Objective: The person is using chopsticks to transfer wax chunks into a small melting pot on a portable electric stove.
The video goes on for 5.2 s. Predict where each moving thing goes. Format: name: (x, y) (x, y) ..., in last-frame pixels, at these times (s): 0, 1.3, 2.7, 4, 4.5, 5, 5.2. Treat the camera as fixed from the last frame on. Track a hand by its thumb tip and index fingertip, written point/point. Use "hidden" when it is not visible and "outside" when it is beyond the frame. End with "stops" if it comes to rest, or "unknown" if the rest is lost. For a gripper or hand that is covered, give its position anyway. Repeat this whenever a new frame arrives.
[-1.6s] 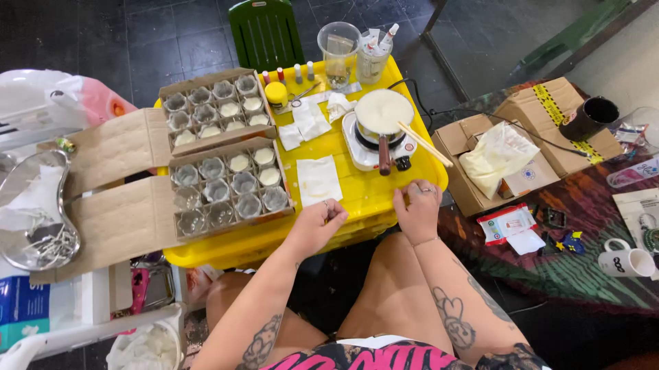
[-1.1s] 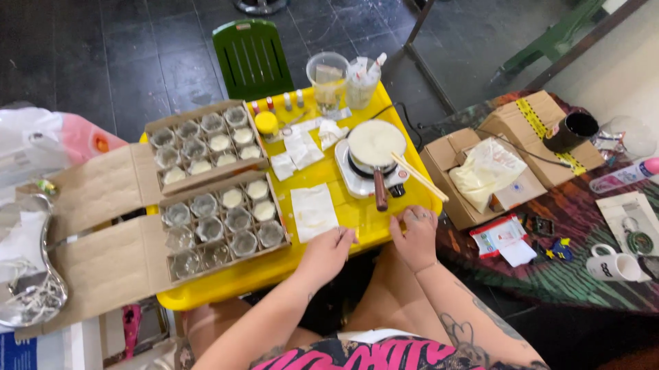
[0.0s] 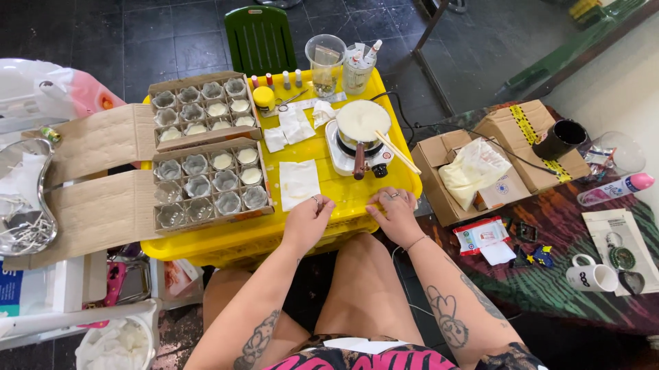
wooden chopstick: (396, 153) (391, 148) (389, 150) (383, 132) (379, 124) (381, 137) (377, 143)
wooden chopstick: (399, 151) (393, 147) (390, 148) (384, 129) (381, 122) (383, 136) (379, 141)
small melting pot with brown handle: (362, 125) (351, 123) (347, 130) (348, 130) stops
left hand: (332, 205)/(330, 207) (365, 171)/(366, 169) (361, 162)/(369, 170) (364, 164)/(368, 171) stops
right hand: (369, 208)/(371, 204) (396, 160)/(399, 150) (405, 151)/(395, 157) (406, 128)/(394, 144) (393, 129)/(389, 127) (393, 165)/(391, 156) (389, 176)/(384, 167)

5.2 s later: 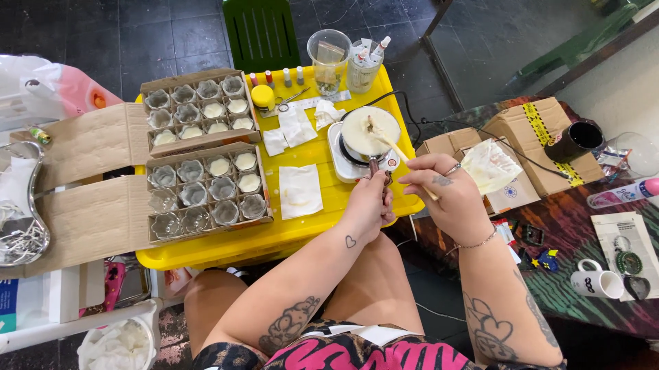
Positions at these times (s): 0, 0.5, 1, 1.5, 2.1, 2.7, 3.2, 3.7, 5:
wooden chopstick: (403, 157) (398, 158) (399, 156) (412, 130) (374, 139) (352, 120) (322, 114) (325, 112) (315, 107)
wooden chopstick: (405, 155) (402, 156) (402, 154) (414, 129) (388, 134) (415, 125) (448, 117) (436, 101) (438, 112)
left hand: (382, 170)/(386, 180) (381, 170)/(385, 180) (378, 171)/(384, 181) (369, 161)/(370, 180) (391, 145)/(393, 122) (351, 121)/(349, 115) (290, 115)/(285, 108) (303, 110)/(298, 104) (280, 108)/(273, 104)
right hand: (409, 188)/(404, 179) (409, 185)/(399, 184) (406, 175)/(403, 174) (419, 134)/(430, 130) (395, 135)/(388, 125) (422, 121)/(423, 118) (482, 103)/(487, 103) (476, 83)/(480, 82) (467, 99)/(475, 100)

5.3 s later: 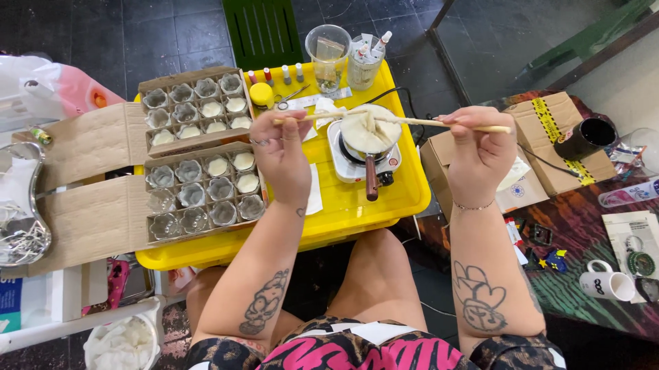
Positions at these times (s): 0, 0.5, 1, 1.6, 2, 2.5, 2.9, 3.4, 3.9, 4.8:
wooden chopstick: (321, 116) (329, 122) (327, 127) (333, 128) (340, 128) (335, 128) (332, 129) (331, 131) (323, 127) (320, 128)
wooden chopstick: (440, 123) (429, 125) (421, 132) (415, 133) (409, 136) (404, 127) (413, 125) (404, 142) (407, 123) (401, 150)
left hand: (291, 122)/(283, 116) (309, 135)/(301, 130) (304, 137)/(296, 130) (318, 138)/(313, 130) (330, 138)/(323, 130) (319, 139)/(312, 131) (316, 140)/(309, 133) (314, 143)/(307, 135) (305, 139)/(299, 133) (298, 140)/(289, 132)
right hand: (454, 122)/(467, 119) (439, 127)/(449, 126) (426, 137)/(435, 137) (420, 137)/(429, 137) (410, 135)/(414, 136) (408, 130)/(410, 132) (422, 132)/(423, 131) (404, 147)/(409, 147) (412, 132)/(414, 129) (405, 160)/(410, 165)

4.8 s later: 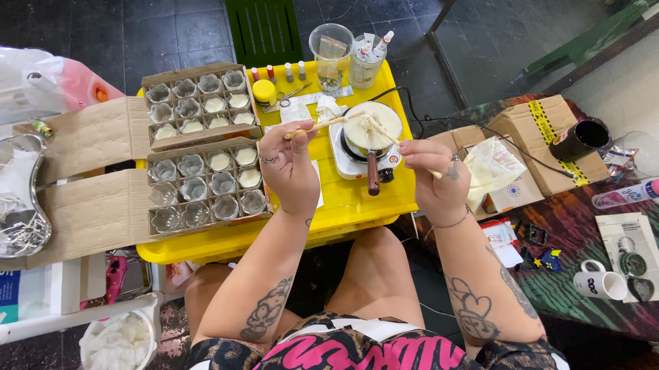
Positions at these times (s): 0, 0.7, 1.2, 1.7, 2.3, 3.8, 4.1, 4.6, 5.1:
wooden chopstick: (324, 124) (333, 128) (358, 109) (377, 105) (407, 125) (399, 157) (407, 148) (420, 144) (409, 152)
wooden chopstick: (404, 147) (410, 149) (408, 112) (391, 112) (408, 121) (401, 153) (410, 145) (423, 141) (411, 149)
left hand: (302, 136)/(293, 128) (312, 139)/(304, 131) (356, 102)/(347, 91) (385, 106)/(376, 100) (373, 157)/(358, 169) (376, 165)/(385, 170) stops
right hand: (407, 157)/(412, 161) (416, 154)/(420, 161) (411, 103)/(416, 100) (372, 122)/(376, 105) (403, 97)/(404, 122) (403, 146)/(402, 162) (421, 140)/(413, 158) (462, 140)/(440, 151) (429, 160)/(416, 160)

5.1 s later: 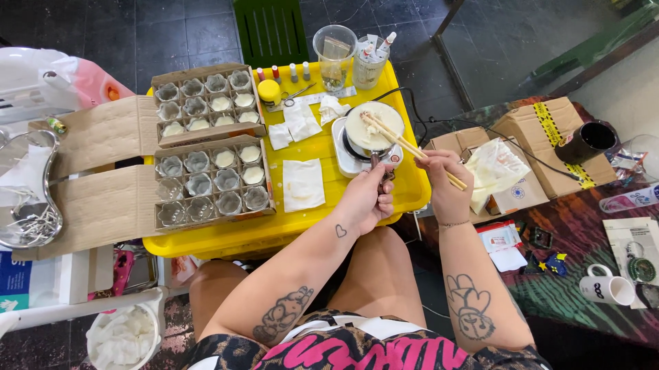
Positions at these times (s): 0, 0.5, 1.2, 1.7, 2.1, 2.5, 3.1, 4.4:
wooden chopstick: (414, 152) (416, 156) (415, 137) (412, 119) (425, 97) (407, 99) (392, 107) (391, 107)
wooden chopstick: (416, 149) (418, 153) (417, 133) (412, 115) (424, 94) (405, 97) (390, 105) (389, 105)
right hand: (433, 160)/(421, 161) (444, 154)/(426, 164) (437, 117)/(425, 142) (422, 83)/(414, 113) (434, 38)/(431, 83) (402, 45)/(407, 83) (380, 63)/(385, 86) (381, 66)/(389, 96)

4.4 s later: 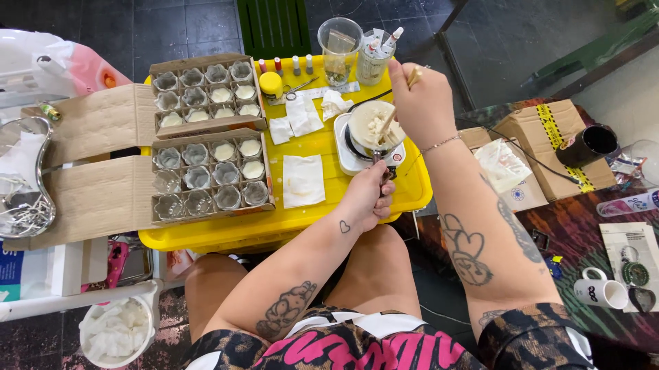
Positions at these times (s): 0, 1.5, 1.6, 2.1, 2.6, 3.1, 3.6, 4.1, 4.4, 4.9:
wooden chopstick: (397, 106) (388, 103) (385, 108) (393, 103) (403, 84) (385, 97) (385, 102) (413, 79) (400, 82) (388, 99)
wooden chopstick: (395, 104) (386, 101) (383, 106) (391, 101) (401, 82) (383, 95) (383, 99) (411, 77) (398, 80) (386, 97)
right hand: (389, 63)/(396, 94) (376, 60)/(383, 88) (373, 66)/(381, 95) (385, 57)/(386, 82) (394, 35)/(398, 70) (369, 59)/(381, 89) (372, 65)/(380, 93) (417, 27)/(416, 65) (394, 36)/(396, 69) (378, 62)/(381, 87)

